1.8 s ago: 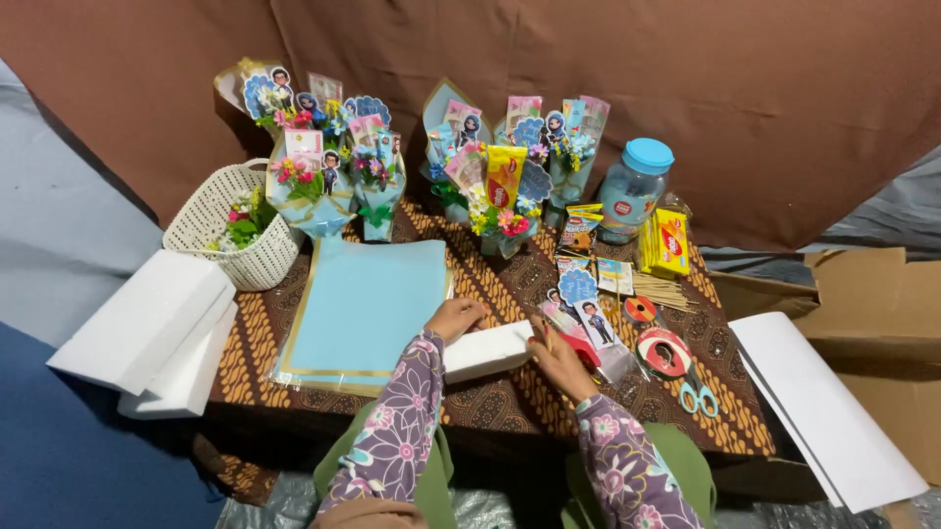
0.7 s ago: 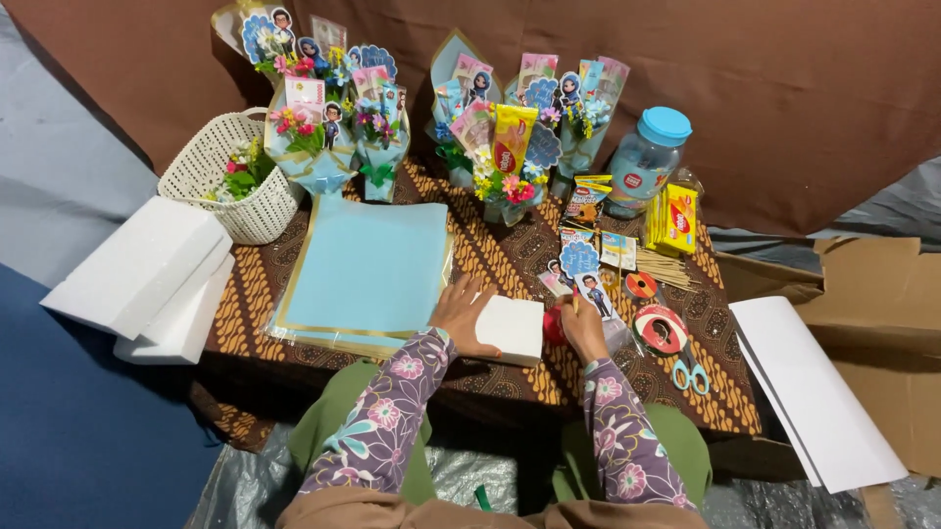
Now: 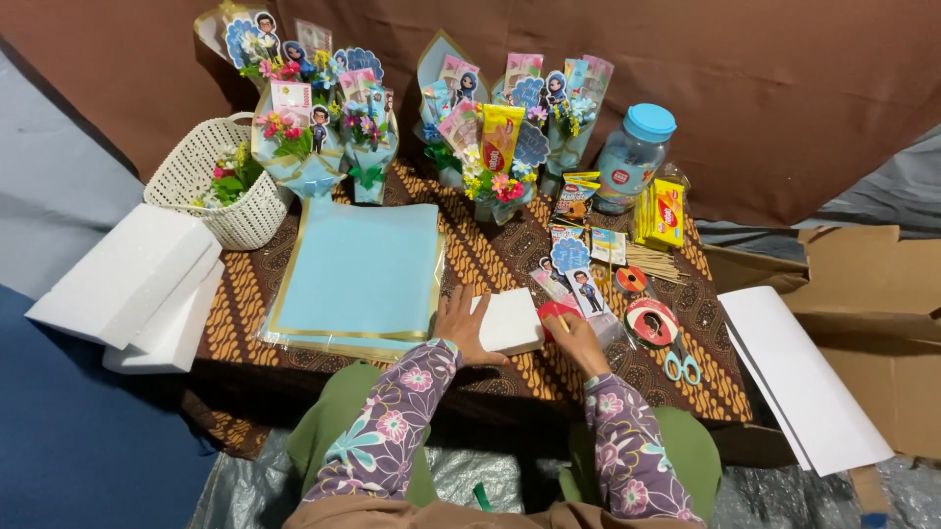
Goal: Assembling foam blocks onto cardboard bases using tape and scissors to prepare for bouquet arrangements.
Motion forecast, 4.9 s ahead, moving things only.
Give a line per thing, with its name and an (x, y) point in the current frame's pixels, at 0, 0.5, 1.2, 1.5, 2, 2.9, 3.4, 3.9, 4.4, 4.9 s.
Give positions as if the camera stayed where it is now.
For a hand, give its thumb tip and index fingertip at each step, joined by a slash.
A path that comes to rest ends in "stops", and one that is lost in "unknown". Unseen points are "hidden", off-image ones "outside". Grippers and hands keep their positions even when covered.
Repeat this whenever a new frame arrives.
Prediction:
pink-handled knife: (560, 317) (564, 303) (528, 322) (524, 321) (518, 322) (513, 320) stops
left hand: (508, 363)/(486, 295) (500, 356)/(483, 293) (467, 300)/(449, 282) (510, 344)/(479, 293) (511, 344)/(479, 295) (517, 350)/(486, 293) (515, 351)/(489, 295) (515, 351)/(490, 296) (503, 356)/(489, 299) (499, 359)/(489, 300)
right hand: (542, 322)/(548, 330) (552, 316)/(553, 320) (530, 342)/(531, 329) (528, 338)/(530, 322) (525, 344)/(521, 321) (516, 348)/(518, 325) (515, 347)/(514, 324) (516, 347)/(514, 322) stops

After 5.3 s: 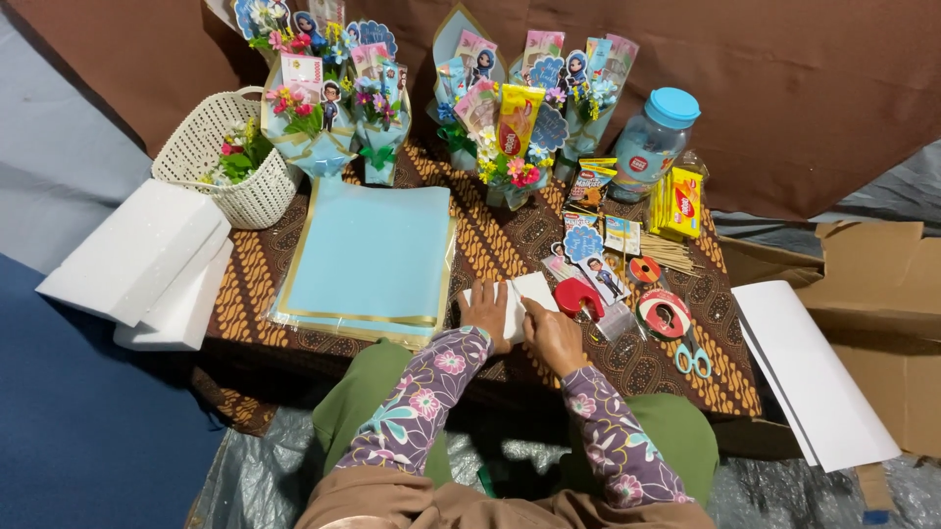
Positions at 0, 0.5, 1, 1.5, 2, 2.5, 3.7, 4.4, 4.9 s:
pink-handled knife: (522, 300) (521, 297) (517, 297) (518, 297) (516, 297) (519, 303) (524, 318) (525, 322) (525, 327)
right hand: (525, 318)/(522, 305) (523, 302)/(516, 298) (522, 306)/(515, 301) (519, 305)/(512, 300) (518, 304)/(513, 301) (525, 317)/(519, 312) (529, 336)/(524, 326) (527, 340)/(522, 330) (530, 346)/(525, 335)

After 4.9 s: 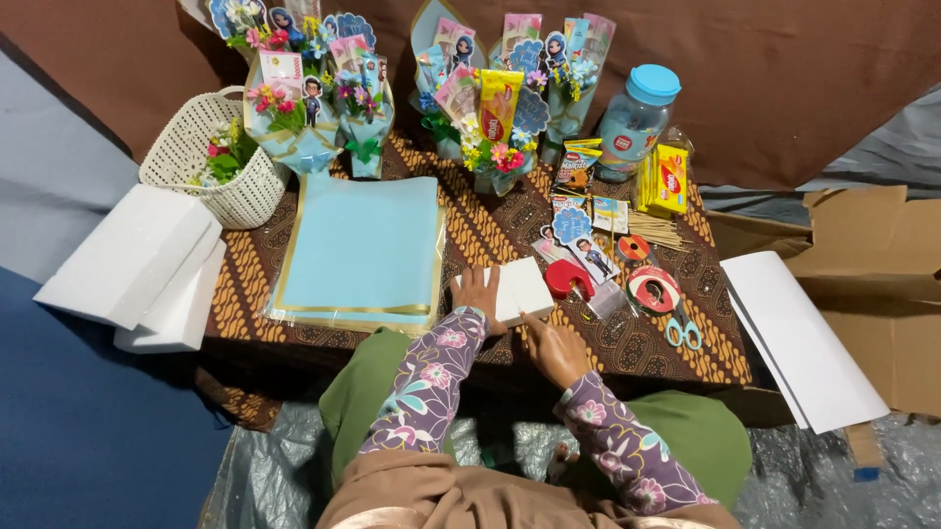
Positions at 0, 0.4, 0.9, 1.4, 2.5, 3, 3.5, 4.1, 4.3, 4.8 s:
white foam block: (504, 294) (502, 295) (503, 296) (503, 296) (503, 294) (507, 293) (522, 288) (524, 288) (525, 287) (519, 280)
pink-handled knife: (522, 314) (520, 315) (520, 318) (522, 328) (530, 343) (539, 356) (626, 301) (594, 271) (594, 271) (601, 263)
left hand: (503, 329)/(494, 267) (501, 328)/(493, 269) (504, 331)/(494, 269) (500, 330)/(493, 268) (504, 328)/(492, 267) (513, 327)/(495, 266) (515, 331)/(507, 258) (510, 332)/(511, 257) (510, 331)/(511, 257) (524, 326)/(494, 257)
right hand: (527, 333)/(522, 323) (520, 334)/(518, 322) (525, 328)/(532, 332) (527, 339)/(537, 346) (536, 362)/(542, 363) (545, 369)/(554, 372) (606, 320)/(607, 327) (551, 283)/(574, 301) (554, 282)/(579, 299) (582, 272)/(575, 287)

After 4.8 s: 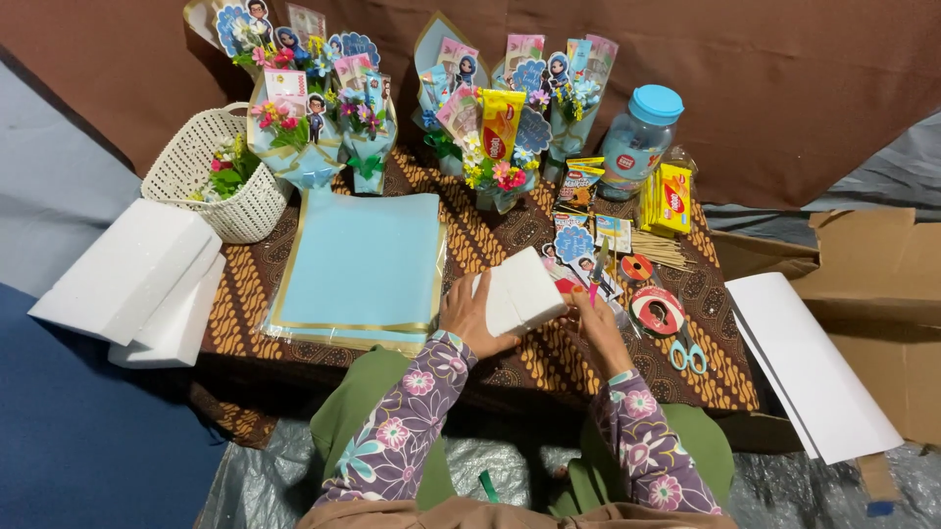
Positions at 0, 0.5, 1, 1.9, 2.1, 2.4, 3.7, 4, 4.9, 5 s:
white foam block: (512, 295) (503, 293) (524, 317) (530, 306) (532, 308) (535, 308) (609, 306) (584, 301) (494, 333) (496, 335)
pink-handled knife: (595, 279) (556, 329) (578, 306) hidden hidden hidden (615, 361) (595, 355) (547, 348) (544, 349)
left hand: (516, 342)/(487, 272) (516, 325)/(469, 278) (514, 359)/(517, 288) (495, 307)/(500, 298) (498, 308)/(500, 298) (494, 305)/(498, 296) (507, 257)/(456, 235) (602, 345)/(556, 302) (494, 353)/(497, 318) (503, 357)/(501, 317)
right hand: (575, 289)/(568, 303) (563, 344)/(563, 345) (558, 314)/(566, 322) (585, 306)/(582, 304) (589, 306)/(585, 306) (582, 297)/(572, 308) (639, 294)/(600, 305) (614, 297)/(578, 297) (547, 359)/(547, 359) (545, 363)/(544, 365)

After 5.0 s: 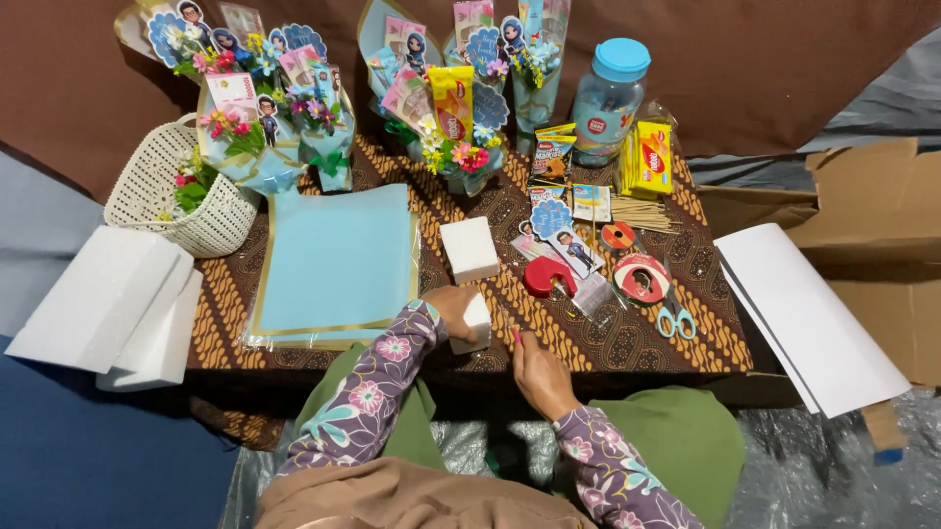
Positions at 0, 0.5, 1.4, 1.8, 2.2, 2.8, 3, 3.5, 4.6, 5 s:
pink-handled knife: (515, 332) (504, 339) (494, 333) (495, 336) (496, 339) (493, 336) (493, 336) (494, 341) (500, 358) (534, 331)
left hand: (476, 344)/(474, 302) (474, 348)/(474, 305) (475, 346)/(473, 308) (477, 346)/(473, 309) (478, 346)/(474, 307) (477, 346)/(473, 309) (479, 347)/(475, 307) (477, 345)/(475, 307) (474, 342)/(470, 308) (456, 349)/(456, 304)
right hand: (515, 347)/(517, 348) (506, 357)/(511, 359) (495, 348)/(498, 352) (496, 352)/(499, 356) (496, 354)/(499, 358) (494, 350)/(498, 353) (496, 352)/(499, 356) (496, 357)/(500, 359) (505, 377)/(511, 370) (534, 348)/(533, 342)

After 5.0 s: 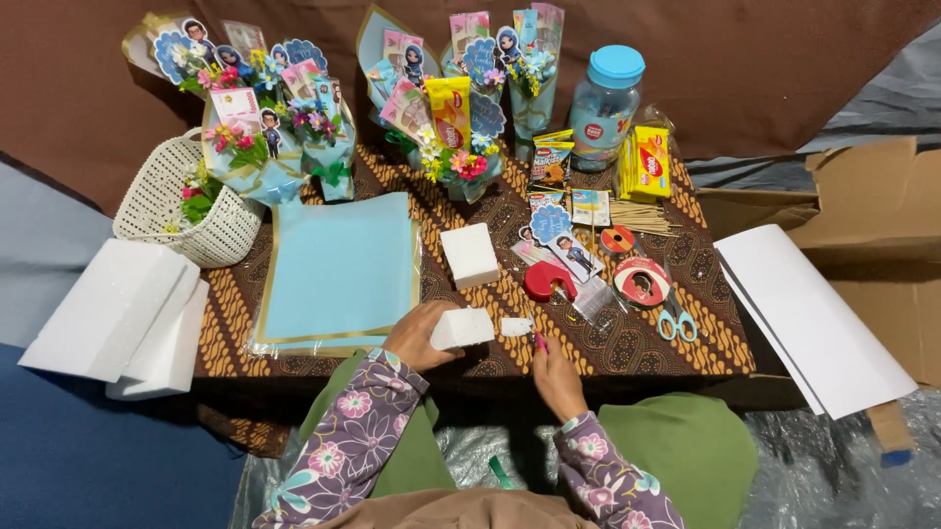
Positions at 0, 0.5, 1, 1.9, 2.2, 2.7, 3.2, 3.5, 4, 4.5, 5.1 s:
white foam block: (462, 328) (452, 318) (458, 325) (467, 305) (479, 309) (486, 328) (491, 321) (491, 319) (478, 334) (463, 317) (469, 317)
pink-handled knife: (537, 336) (515, 334) (514, 324) (598, 272) (536, 292) (511, 318) (520, 305) (519, 304) (507, 326) (498, 352) (494, 345)
small white foam scrap: (516, 326) (509, 327) (507, 329) (579, 313) (606, 306) stops
left hand: (459, 356)/(458, 311) (452, 320)/(427, 290) (447, 307)/(438, 308) (458, 313)/(453, 309) (471, 321)/(456, 318) (477, 333)/(470, 341) (462, 331)/(472, 322) (479, 332)/(452, 305) (478, 325)/(486, 322) (440, 294)/(468, 305) (457, 296)/(478, 305)
right hand: (536, 354)/(535, 348) (498, 347)/(521, 322) (517, 338)/(520, 323) (585, 293)/(606, 263) (518, 314)/(517, 319) (510, 326)/(515, 328) (516, 323)/(513, 314) (510, 326)/(505, 322) (500, 330)/(490, 335) (519, 359)/(513, 360) (509, 353)/(514, 357)

